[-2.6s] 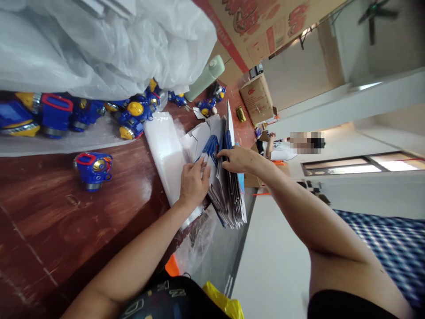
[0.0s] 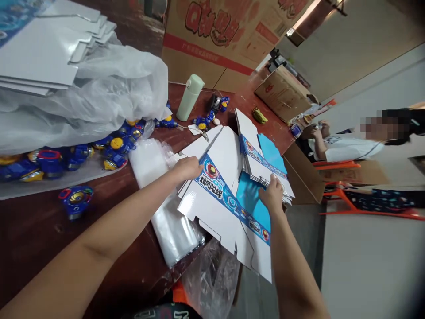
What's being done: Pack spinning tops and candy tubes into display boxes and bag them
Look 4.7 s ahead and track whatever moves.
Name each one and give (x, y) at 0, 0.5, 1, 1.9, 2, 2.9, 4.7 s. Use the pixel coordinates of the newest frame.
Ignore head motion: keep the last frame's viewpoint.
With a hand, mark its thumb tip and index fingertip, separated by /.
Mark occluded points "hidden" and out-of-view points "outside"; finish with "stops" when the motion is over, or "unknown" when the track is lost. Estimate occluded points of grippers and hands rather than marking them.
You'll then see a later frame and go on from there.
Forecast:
second stack of flat box blanks: (229, 199) (221, 187) (214, 181) (220, 181) (220, 181) (232, 186) (245, 168)
left hand: (202, 167)/(195, 166) (191, 176)/(200, 183) (198, 178)/(205, 175) (200, 182)/(207, 175) (201, 182)/(207, 175) (197, 187)/(203, 177) (184, 188)/(183, 186)
right hand: (260, 185)/(268, 176) (210, 220)/(210, 197) (208, 211)/(208, 190) (210, 206)/(210, 181) (211, 205)/(210, 181) (236, 200)/(229, 179) (237, 164)/(231, 158)

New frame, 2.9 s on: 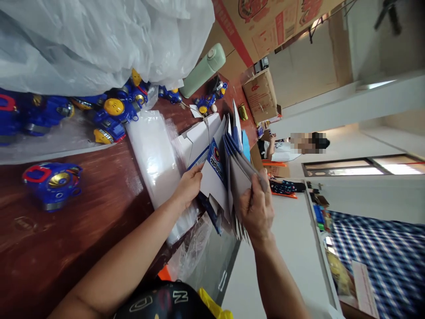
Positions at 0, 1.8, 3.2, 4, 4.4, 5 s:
second stack of flat box blanks: (240, 177) (239, 160) (213, 164) (210, 159) (211, 163) (219, 163)
left hand: (205, 174)/(210, 165) (192, 174)/(184, 171) (190, 180)/(191, 174) (186, 178)/(189, 172) (183, 174)/(190, 169) (185, 175)/(193, 170)
right hand: (246, 190)/(256, 174) (232, 155)/(227, 149) (203, 179)/(200, 173) (198, 180)/(200, 171) (201, 177)/(201, 170) (209, 172)/(209, 165)

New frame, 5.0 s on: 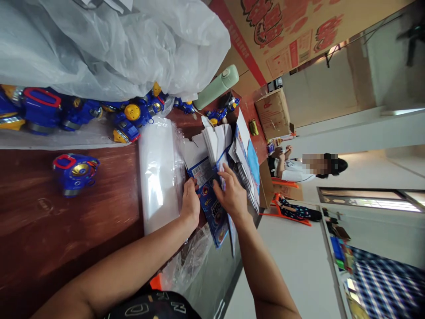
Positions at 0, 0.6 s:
second stack of flat box blanks: (224, 173) (250, 169)
left hand: (189, 181)/(198, 177) (200, 181)/(203, 177)
right hand: (214, 181)/(215, 173) (232, 178)/(240, 170)

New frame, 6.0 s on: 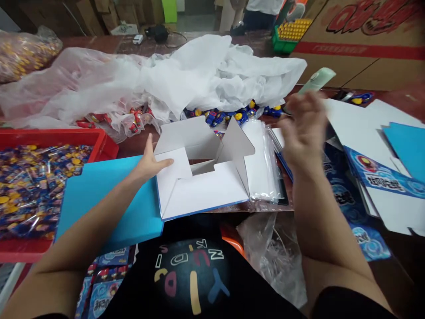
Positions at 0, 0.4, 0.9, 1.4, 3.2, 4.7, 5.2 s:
blue and white display box: (186, 182) (187, 181) (198, 180) (208, 183) (208, 148) (151, 146) (182, 150)
left hand: (173, 161)/(150, 132) (165, 159)/(162, 141) (161, 237)/(178, 227) (171, 221)/(166, 176) (146, 280)/(158, 247) unknown
right hand: (273, 127)/(289, 96) (207, 165)/(210, 129) (222, 153)/(224, 137) (228, 163)/(223, 154) outside/(340, 116) (151, 79)/(149, 87) (176, 175)/(188, 149)

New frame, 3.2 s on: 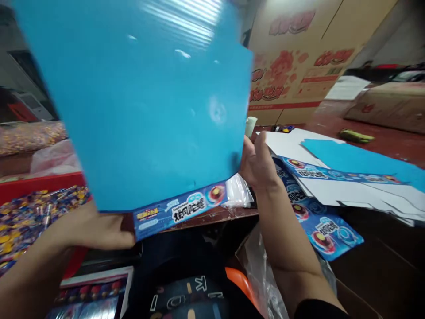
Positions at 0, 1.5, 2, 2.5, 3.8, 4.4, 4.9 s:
blue and white display box: (159, 142) (147, 171) (166, 168) (150, 166) (142, 171) (151, 168) (171, 153)
right hand: (254, 134)/(220, 133) (148, 132)/(147, 137) (162, 183)/(171, 169) (166, 171)/(167, 169) (178, 186)/(176, 173) (178, 187)/(178, 188) (171, 179)/(173, 169)

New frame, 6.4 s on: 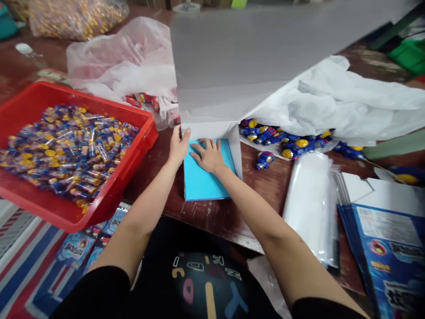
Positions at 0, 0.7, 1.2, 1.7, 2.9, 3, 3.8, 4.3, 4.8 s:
blue and white display box: (209, 151) (169, 184) (170, 171) (173, 174) (194, 153) stops
translucent plastic bag of red tops: (126, 66) (179, 54) (157, 59) (129, 76) stops
red spinning top toy: hidden hidden hidden hidden (234, 146) (247, 146) (203, 169) (208, 183) (208, 174)
left hand: (189, 129)/(187, 129) (140, 158)/(138, 172) (136, 157)/(131, 159) (138, 154)/(136, 158) unknown
right hand: (192, 155)/(192, 147) (200, 122)/(195, 131) (174, 32)/(169, 28) unknown

